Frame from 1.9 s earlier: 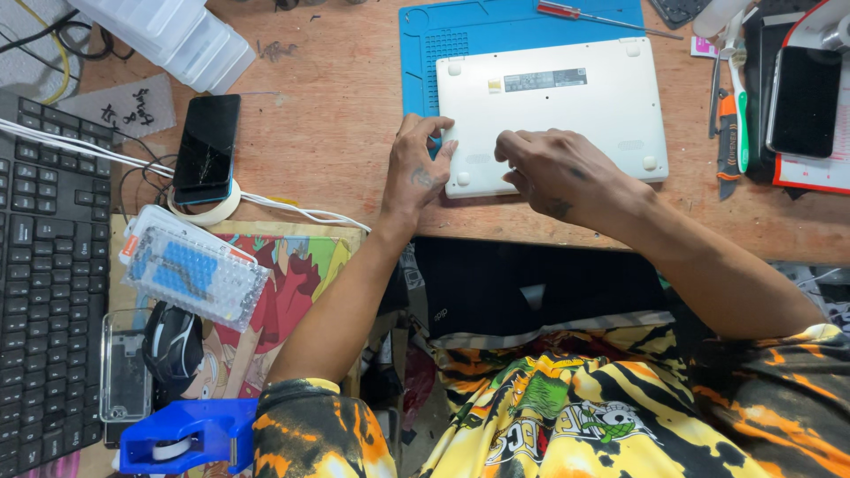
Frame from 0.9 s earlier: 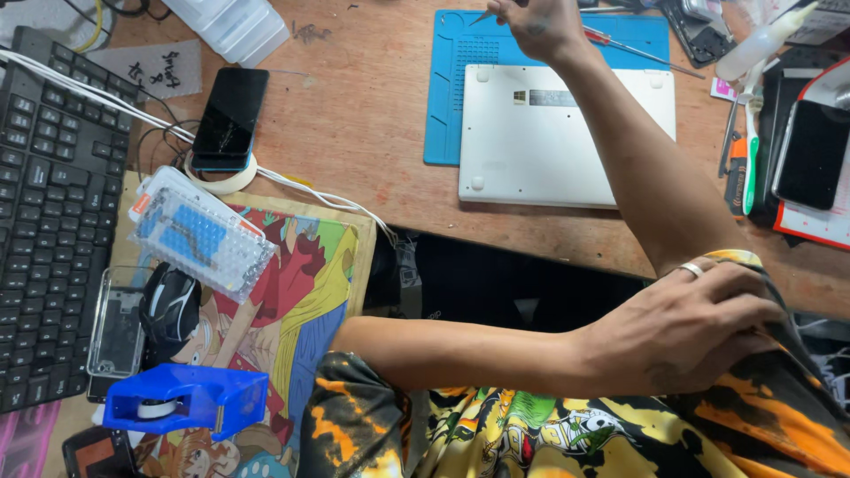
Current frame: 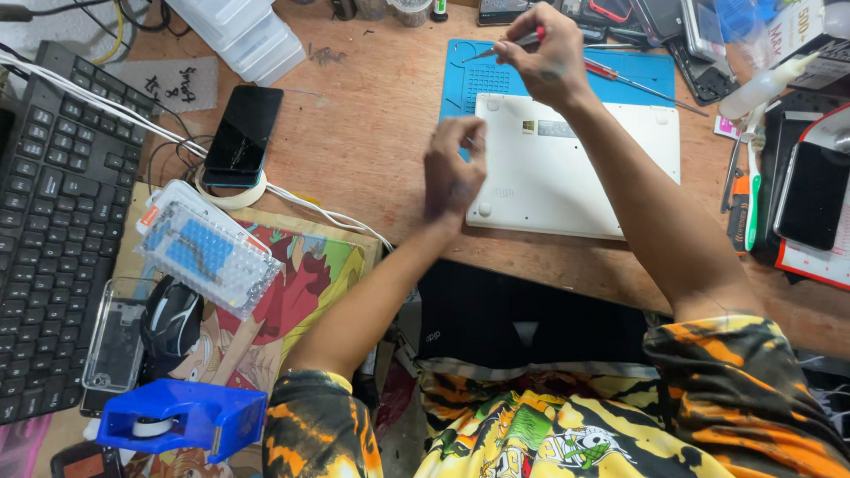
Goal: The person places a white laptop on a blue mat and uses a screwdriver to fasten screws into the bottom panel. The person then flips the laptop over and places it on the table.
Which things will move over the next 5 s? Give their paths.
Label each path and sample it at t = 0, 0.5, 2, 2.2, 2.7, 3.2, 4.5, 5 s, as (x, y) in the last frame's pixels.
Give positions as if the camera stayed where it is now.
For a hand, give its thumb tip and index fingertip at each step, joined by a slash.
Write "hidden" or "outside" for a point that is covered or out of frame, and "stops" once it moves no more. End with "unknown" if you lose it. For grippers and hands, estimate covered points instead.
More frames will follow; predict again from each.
silver precision screwdriver with red cap: (506, 46) (527, 122) (543, 146) (560, 155) (649, 212) (650, 215) (642, 211) (642, 214)
left hand: (487, 130)/(484, 125) (483, 139)/(474, 111) (502, 153)/(499, 153) (514, 164)/(515, 155) (498, 167)/(506, 156) (509, 175)/(508, 159) (546, 231)/(523, 177) (546, 232)/(525, 177)
right hand: (498, 44)/(513, 37) (521, 119)/(535, 110) (531, 152)/(547, 136) (550, 161)/(566, 149) (639, 216)/(656, 201) (633, 215)/(649, 199) (626, 210)/(637, 188) (624, 219)/(637, 209)

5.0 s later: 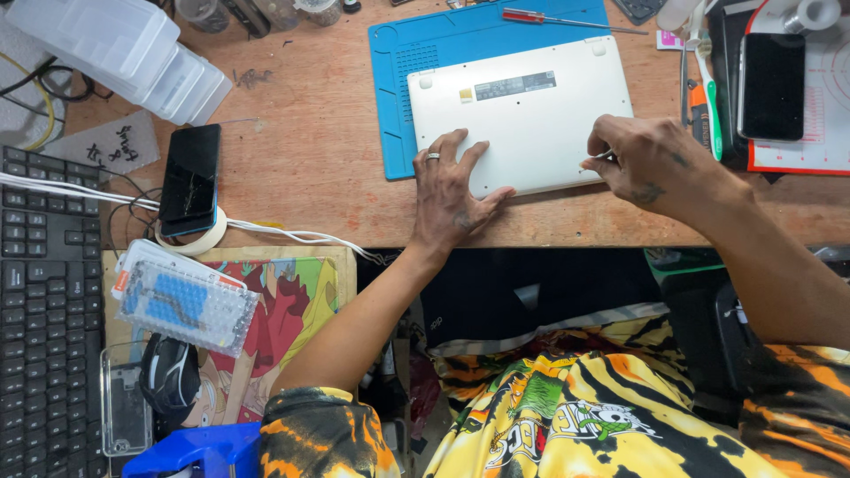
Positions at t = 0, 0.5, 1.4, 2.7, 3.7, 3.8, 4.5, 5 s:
silver precision screwdriver with red cap: (606, 155) (462, 39) (422, 31) (459, 88) (608, 96) (652, 106) (673, 140) (668, 139)
left hand: (517, 198)/(483, 149) (443, 134)/(429, 120) (417, 121)/(410, 111) (421, 119)/(421, 117) (438, 129)/(432, 110) (434, 132)/(429, 113) (434, 133)/(429, 118) (434, 133)/(431, 121)
right hand: (589, 165)/(600, 152) (451, 47)/(464, 35) (409, 34)/(420, 26) (447, 86)/(460, 75) (595, 102)/(609, 80) (637, 110)/(651, 89) (661, 144)/(675, 127) (651, 137)/(674, 124)

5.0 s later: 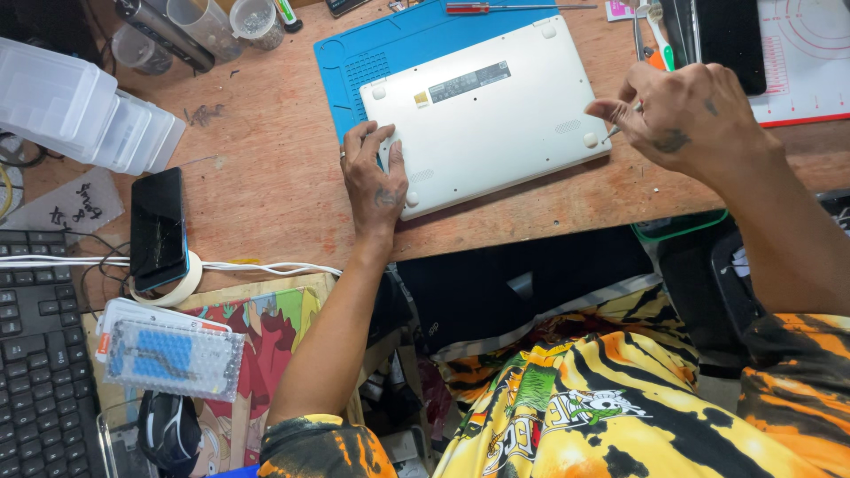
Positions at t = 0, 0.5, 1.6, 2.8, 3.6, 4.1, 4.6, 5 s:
silver precision screwdriver with red cap: (628, 117) (626, 111) (629, 126) (629, 124) (372, 35) (341, 31) (387, 88) (387, 105)
left hand: (397, 145)/(393, 133) (398, 146)/(393, 135) (398, 145)/(394, 134) (398, 147)/(394, 135) (378, 148)/(383, 134) (377, 148)/(380, 135) (365, 128)/(346, 123) (364, 129)/(358, 128)
right hand: (611, 118)/(632, 101) (607, 109)/(618, 85) (616, 112)/(622, 97) (615, 133)/(626, 115) (362, 38)/(372, 28) (331, 32)/(337, 23) (379, 90)/(389, 80) (379, 109)/(389, 97)

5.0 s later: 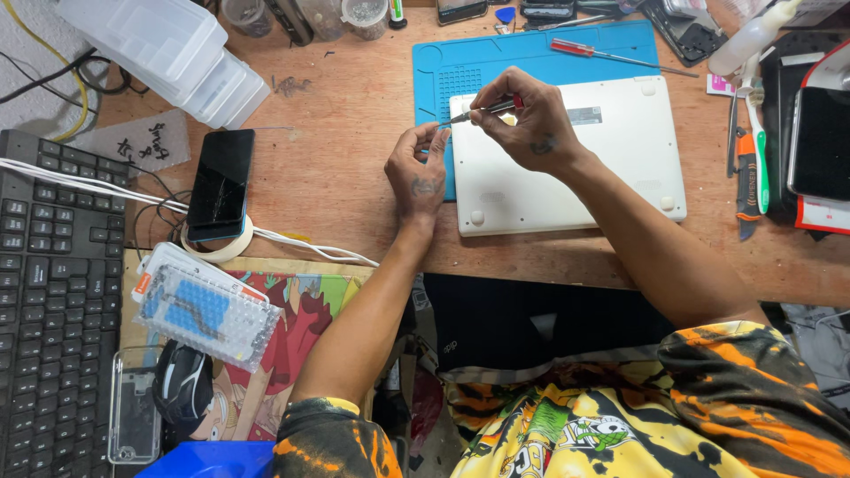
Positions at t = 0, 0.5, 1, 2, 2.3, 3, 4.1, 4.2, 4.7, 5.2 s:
silver precision screwdriver with red cap: (481, 113) (505, 103) (520, 106) (683, 97) (780, 105) (740, 104) (703, 115) (694, 124) (706, 121) (707, 122)
left hand: (446, 130)/(437, 127) (457, 134)/(456, 129) (474, 141)/(474, 138) (479, 150)/(459, 123) (471, 149)/(453, 127) (474, 159)/(458, 140) (471, 159)/(456, 141) (470, 159)/(457, 140) (453, 154)/(460, 144) (454, 155)/(461, 145)
right hand: (473, 114)/(485, 106) (493, 101)/(504, 88) (506, 100)/(521, 91) (651, 98)/(674, 89) (751, 111)/(775, 96) (710, 131)/(719, 107) (685, 105)/(702, 108) (681, 107)/(704, 114) (695, 111)/(716, 104) (703, 110)/(717, 102)

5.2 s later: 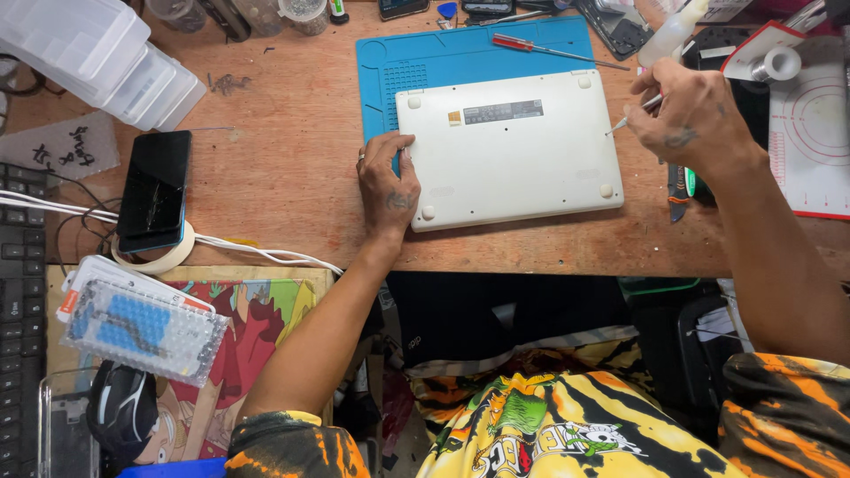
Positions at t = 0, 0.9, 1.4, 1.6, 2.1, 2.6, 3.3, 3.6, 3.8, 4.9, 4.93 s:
silver precision screwdriver with red cap: (637, 112) (636, 112) (589, 223) (575, 285) (542, 440) (430, 88) (412, 72) (421, 63) stops
right hand: (635, 102)/(647, 94) (629, 110)/(644, 103) (612, 239)/(628, 211) (603, 409)/(600, 393) (622, 407)/(617, 406) (429, 107)/(426, 98) (424, 75)/(421, 64) (483, 86)/(482, 71) (567, 102)/(572, 87) (598, 126)/(605, 117) (598, 127)/(606, 117)

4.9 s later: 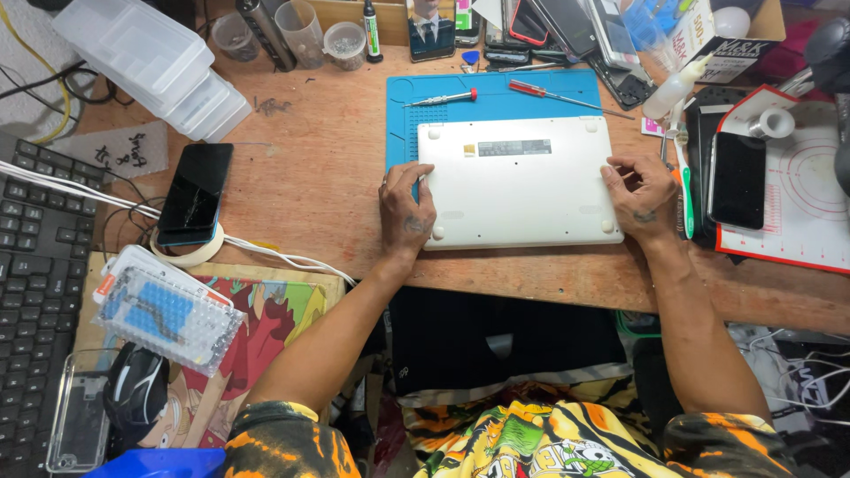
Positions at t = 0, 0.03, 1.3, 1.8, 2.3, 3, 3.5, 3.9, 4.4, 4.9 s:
white Lenovo laptop: (518, 183) (518, 183) (518, 183) (518, 183) (526, 206) (559, 243) (605, 264) (614, 284) (491, 351) (395, 394)
left hand: (424, 183)/(431, 171) (424, 183)/(431, 171) (449, 207)/(418, 175) (448, 199)/(417, 181) (465, 215)/(448, 221) (534, 289)/(524, 284) (611, 320)/(606, 322) (671, 429)/(629, 383) outside outside
right hand: (605, 170)/(612, 162) (605, 171)/(612, 162) (604, 179)/(621, 164) (603, 186)/(627, 163) (603, 198)/(622, 177) (652, 273)/(631, 239) (658, 274)/(652, 265) (633, 287)/(646, 270) (541, 374)/(522, 340) (449, 393)/(427, 372)

